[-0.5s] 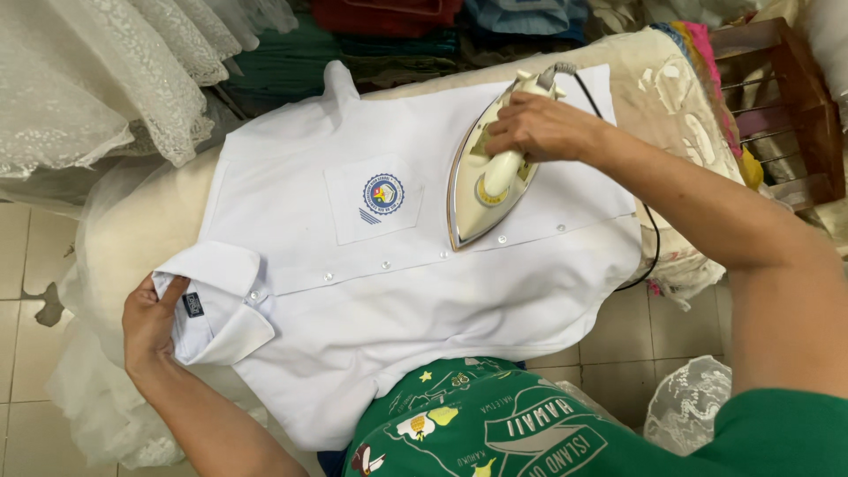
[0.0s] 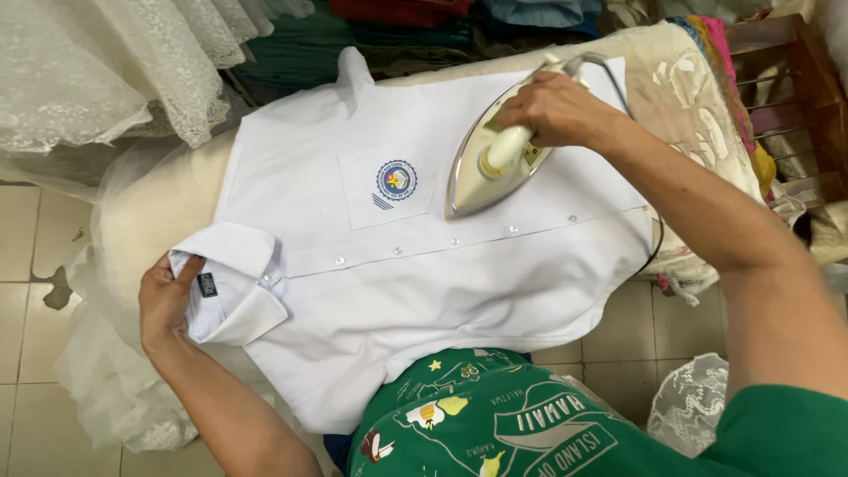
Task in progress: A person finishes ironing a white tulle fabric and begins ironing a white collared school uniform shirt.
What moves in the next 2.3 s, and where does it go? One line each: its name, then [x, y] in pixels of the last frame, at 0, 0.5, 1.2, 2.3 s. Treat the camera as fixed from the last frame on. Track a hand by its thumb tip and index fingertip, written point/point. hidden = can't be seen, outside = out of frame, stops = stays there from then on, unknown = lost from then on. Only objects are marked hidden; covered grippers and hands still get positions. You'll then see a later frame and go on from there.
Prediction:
cream electric clothes iron: [502, 151] [451, 183] [335, 173] [268, 165]
right hand: [526, 140]/[495, 139] [478, 175]/[449, 174] [331, 183]/[346, 142] [273, 187]/[255, 150]

